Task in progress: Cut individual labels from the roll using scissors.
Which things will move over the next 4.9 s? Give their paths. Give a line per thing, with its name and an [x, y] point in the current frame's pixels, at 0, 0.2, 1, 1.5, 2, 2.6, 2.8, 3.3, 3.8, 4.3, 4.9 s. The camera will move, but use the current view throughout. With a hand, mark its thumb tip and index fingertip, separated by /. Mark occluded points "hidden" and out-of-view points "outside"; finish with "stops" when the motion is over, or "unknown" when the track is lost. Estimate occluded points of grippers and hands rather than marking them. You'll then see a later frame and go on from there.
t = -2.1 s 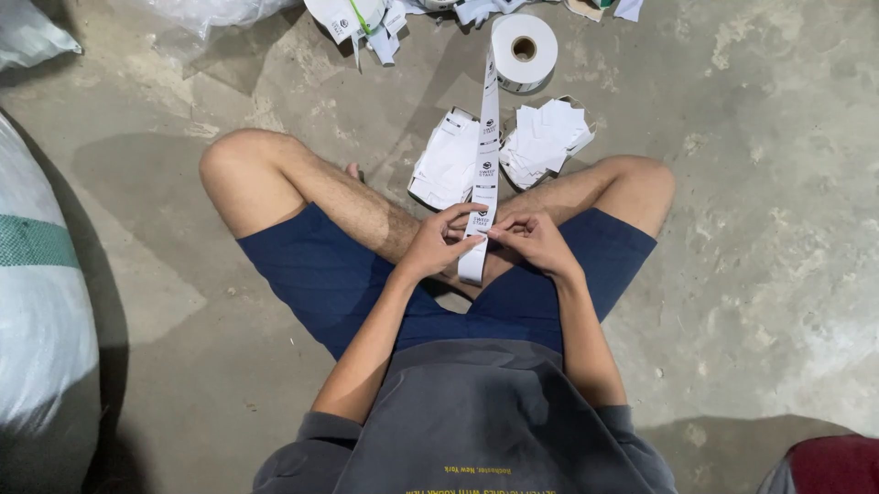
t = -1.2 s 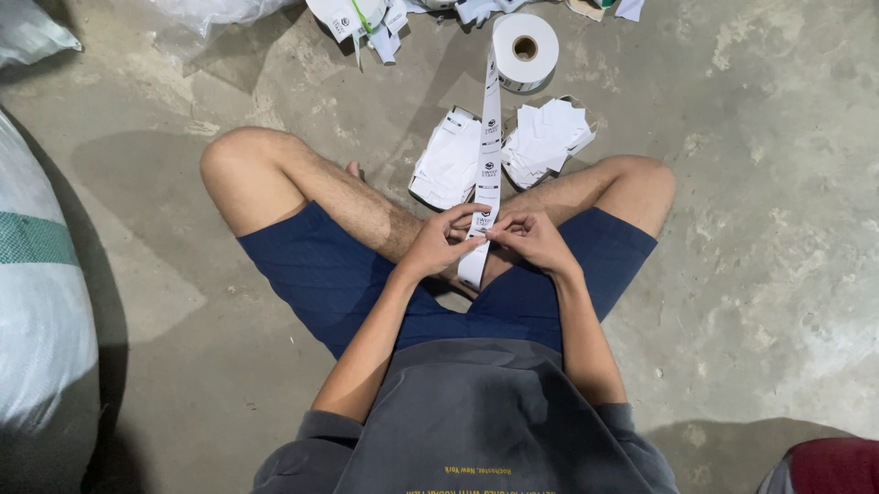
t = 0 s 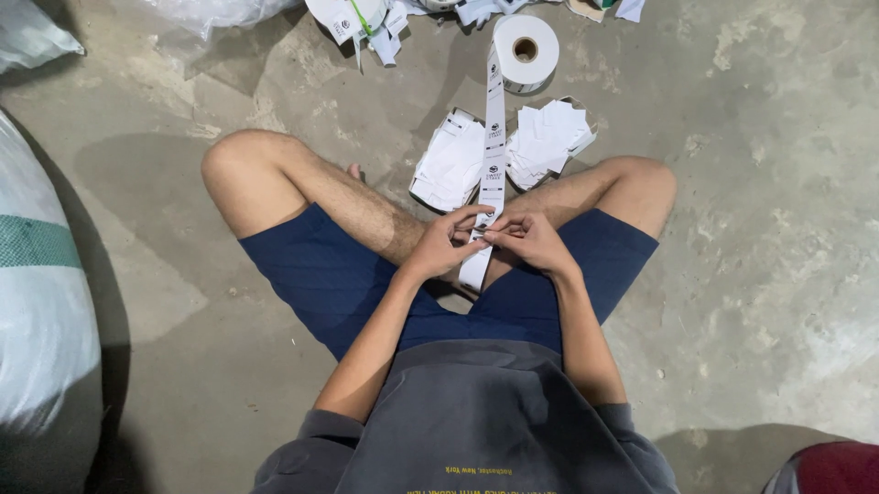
printed label strip: [492, 189] [476, 156] [445, 160] [416, 176] [458, 190] [473, 179] [474, 183] [471, 169] [481, 193] stops
red-handled snips: [499, 231] [510, 220] [568, 165] [533, 147] [505, 197] [516, 224] [506, 228] [517, 222] [505, 239] stops
cut white label: hidden [474, 252] [520, 179] [512, 139] hidden hidden hidden hidden hidden hidden hidden
left hand: [483, 246]/[491, 210] [482, 234]/[476, 191] [437, 209]/[422, 182] [390, 233]/[389, 214] [452, 240]/[455, 222] [479, 217]/[479, 205] [470, 218]/[463, 196] [484, 229]/[474, 193] [490, 247]/[486, 206] [489, 250]/[490, 209] [492, 252]/[493, 210]
right hand: [482, 236]/[483, 226] [511, 211]/[500, 205] [543, 167]/[545, 178] [509, 139]/[508, 137] [493, 186]/[478, 207] [484, 226]/[488, 227] [477, 239]/[479, 238] [510, 219]/[501, 216] [502, 240]/[500, 234] [499, 238]/[500, 235] [493, 237]/[494, 235]

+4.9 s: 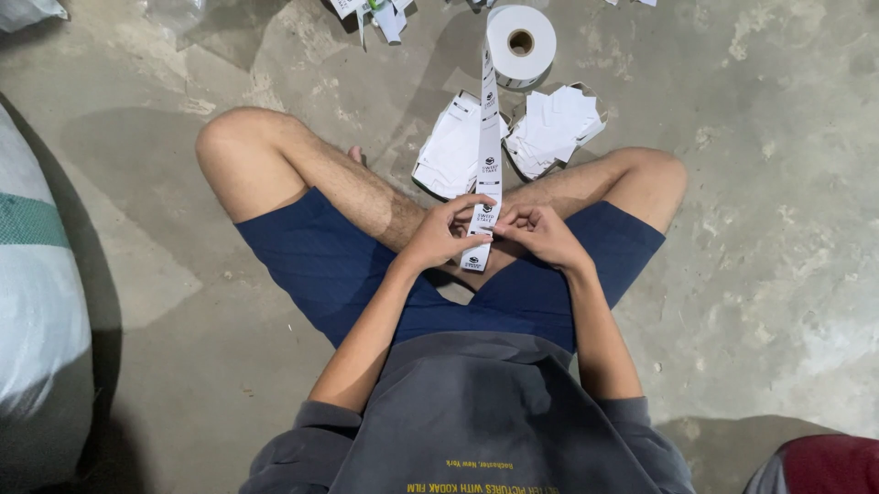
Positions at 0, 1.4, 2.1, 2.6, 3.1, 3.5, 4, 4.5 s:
white label roll: [521, 47] [521, 47] [521, 47] [521, 47] [520, 55] [508, 62] stops
printed label strip: [488, 182] [492, 182] [482, 157] [470, 139] [434, 160] [439, 197] [435, 166] [480, 177]
red-handled snips: [504, 226] [503, 227] [516, 220] [529, 203] [567, 156] [590, 122] [604, 124] [520, 199]
cut white label: hidden hidden [477, 244] [488, 218] [522, 168] [540, 132] [554, 140] [545, 139]
left hand: [492, 242]/[494, 199] [494, 243]/[499, 200] [490, 238]/[488, 192] [482, 213]/[466, 170] [416, 210]/[402, 190] [433, 250]/[436, 242] [432, 182]/[428, 182] [491, 235]/[483, 233]
right hand: [493, 227]/[494, 225] [491, 230]/[497, 229] [509, 221]/[506, 224] [500, 204]/[501, 214] [543, 154]/[547, 170] [565, 116]/[567, 133] [581, 120]/[577, 137] [491, 203]/[489, 204]

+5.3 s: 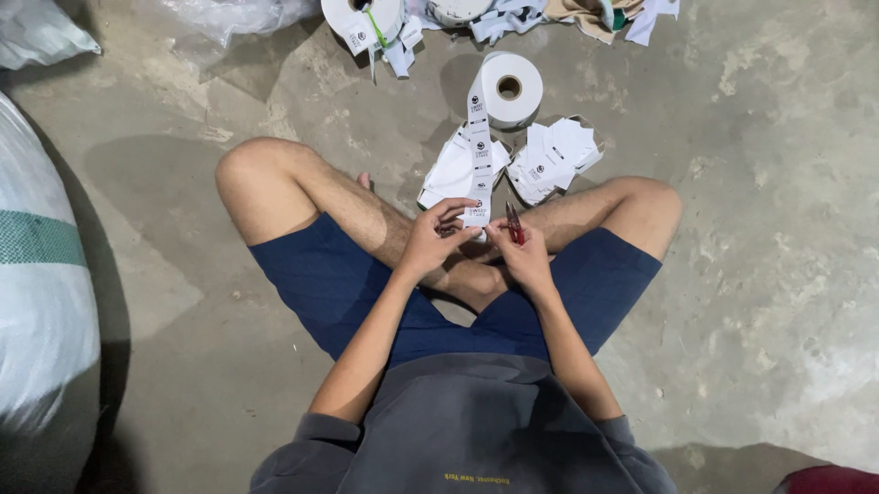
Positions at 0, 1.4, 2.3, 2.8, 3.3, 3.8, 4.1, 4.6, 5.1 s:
printed label strip: [479, 178] [483, 183] [482, 181] [485, 179] [485, 180] [485, 181] [480, 161] [479, 161] [443, 158]
red-handled snips: [514, 225] [505, 231] [502, 232] [503, 230] [504, 230] [504, 231] [519, 222] [528, 213] [573, 186]
cut white label: hidden hidden hidden hidden hidden hidden [478, 232] [486, 224] [536, 187]
left hand: [480, 233]/[475, 201] [488, 239]/[491, 205] [489, 240]/[497, 209] [490, 239]/[496, 207] [491, 240]/[496, 207] [491, 240]/[497, 208] [486, 230]/[484, 192] [487, 233]/[481, 189] [419, 200]/[405, 178]
right hand: [485, 223]/[489, 221] [492, 233]/[489, 222] [488, 233]/[487, 227] [488, 230]/[487, 228] [488, 230]/[487, 230] [485, 232]/[487, 232] [509, 215]/[501, 206] [495, 216]/[496, 214] [548, 185]/[561, 208]

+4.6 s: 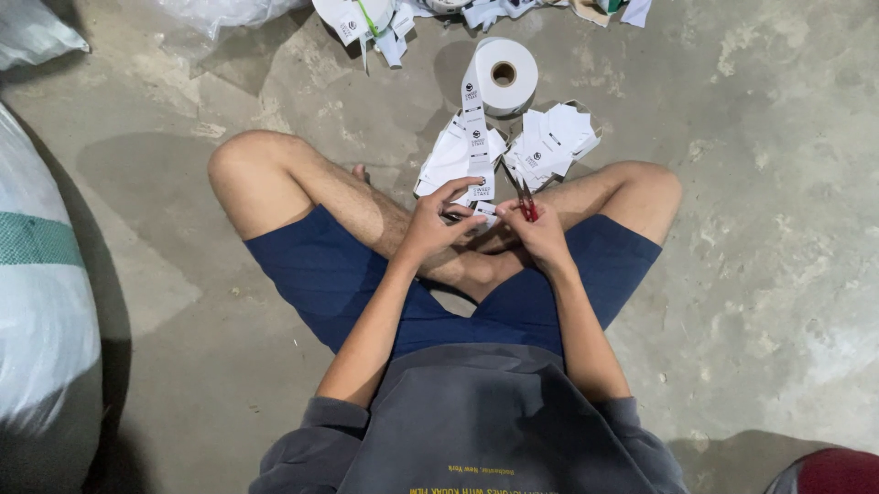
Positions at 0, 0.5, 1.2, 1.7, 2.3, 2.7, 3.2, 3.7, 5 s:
printed label strip: [477, 151] [439, 149] [466, 187] [479, 190] [467, 184] [474, 194] [474, 188] [474, 187] [482, 186]
red-handled snips: [527, 203] [572, 175] [539, 194] [513, 233] [501, 234] [518, 224] [502, 228] stops
cut white label: [485, 215] [535, 177] [544, 154] stops
left hand: [486, 224]/[479, 179] [416, 192]/[401, 170] [454, 249]/[440, 208] [484, 221]/[485, 186] [473, 221]/[469, 185] [472, 239]/[474, 205] [476, 229]/[477, 196] [476, 233]/[474, 196] [485, 245]/[485, 208]
right hand: [494, 207]/[495, 205] [547, 174]/[561, 197] [519, 177]/[505, 200] [480, 236]/[482, 233] [477, 243]/[480, 241] [509, 214]/[502, 218] [494, 222]/[485, 217] [496, 224]/[489, 223] [489, 226]/[489, 236]

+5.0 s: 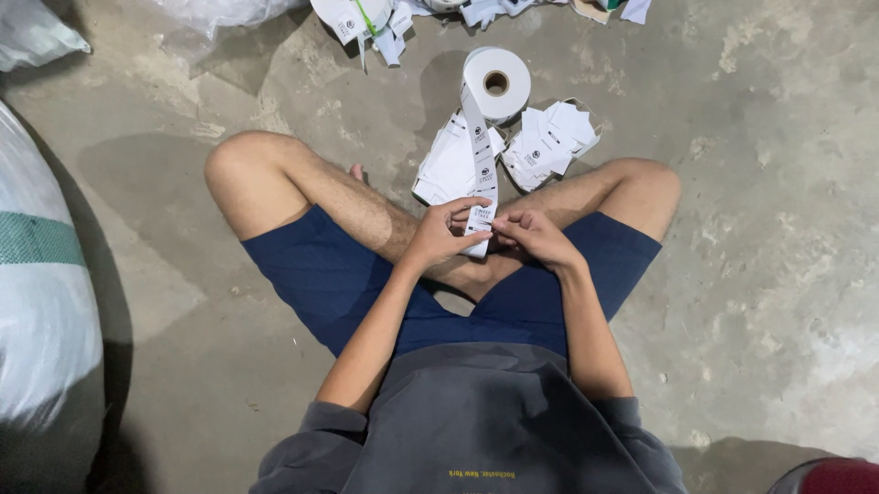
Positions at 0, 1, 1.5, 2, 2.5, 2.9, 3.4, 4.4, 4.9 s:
white label roll: [496, 85] [496, 85] [496, 85] [496, 85] [496, 85] [494, 90] [461, 78] [441, 87] [441, 87]
printed label strip: [485, 181] [487, 184] [487, 185] [489, 170] [477, 164] [424, 155] [397, 154] [452, 172] [448, 197]
red-handled snips: [503, 224] [504, 227] [503, 227] [502, 228] [518, 216] [555, 183] [490, 171] [511, 193] [503, 203]
cut white label: hidden hidden hidden [481, 245] [480, 232] [515, 193] [463, 167] [475, 147] [475, 147]
left hand: [488, 240]/[487, 203] [493, 245]/[492, 206] [493, 247]/[493, 207] [491, 248]/[493, 205] [488, 243]/[482, 190] [404, 205]/[408, 195] [378, 209]/[383, 193] [465, 237]/[455, 214] [465, 231]/[469, 229]
right hand: [492, 221]/[492, 232] [491, 228]/[493, 237] [488, 225]/[495, 235] [488, 225]/[492, 237] [490, 225]/[495, 229] [533, 187]/[541, 201] [466, 175]/[466, 163] [482, 202]/[487, 213] [479, 211]/[491, 232]

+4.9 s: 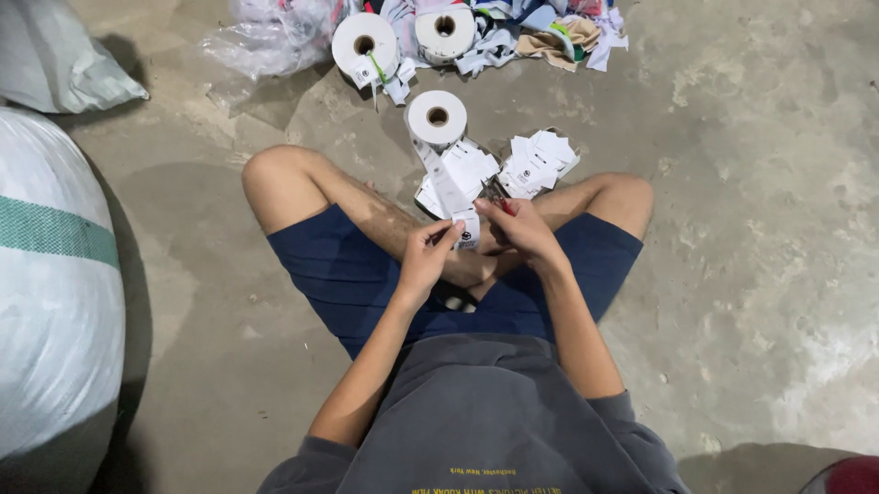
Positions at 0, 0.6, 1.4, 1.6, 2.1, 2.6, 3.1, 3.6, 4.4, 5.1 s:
printed label strip: [450, 195] [458, 207] [455, 194] [453, 191] [450, 196] [449, 196] [449, 202] [452, 213] [460, 222] [462, 219]
red-handled snips: [499, 198] [503, 223] [498, 209] [498, 206] [493, 211] [485, 219] [488, 220] [488, 226] stops
left hand: [466, 223]/[469, 223] [466, 219]/[464, 214] [463, 211]/[448, 181] [466, 210]/[461, 191] [463, 214]/[456, 196] [461, 216]/[455, 195] [464, 223]/[460, 199] [461, 228]/[457, 204] [468, 239]/[466, 213] [467, 241]/[467, 216]
right hand: [478, 205]/[489, 225] [474, 231]/[477, 230] [474, 217]/[477, 212] [472, 215]/[474, 210] [487, 205]/[477, 210] [476, 218]/[470, 214] [478, 219]/[473, 217] [481, 224]/[475, 223] [476, 228]/[466, 225] [474, 227]/[465, 223]

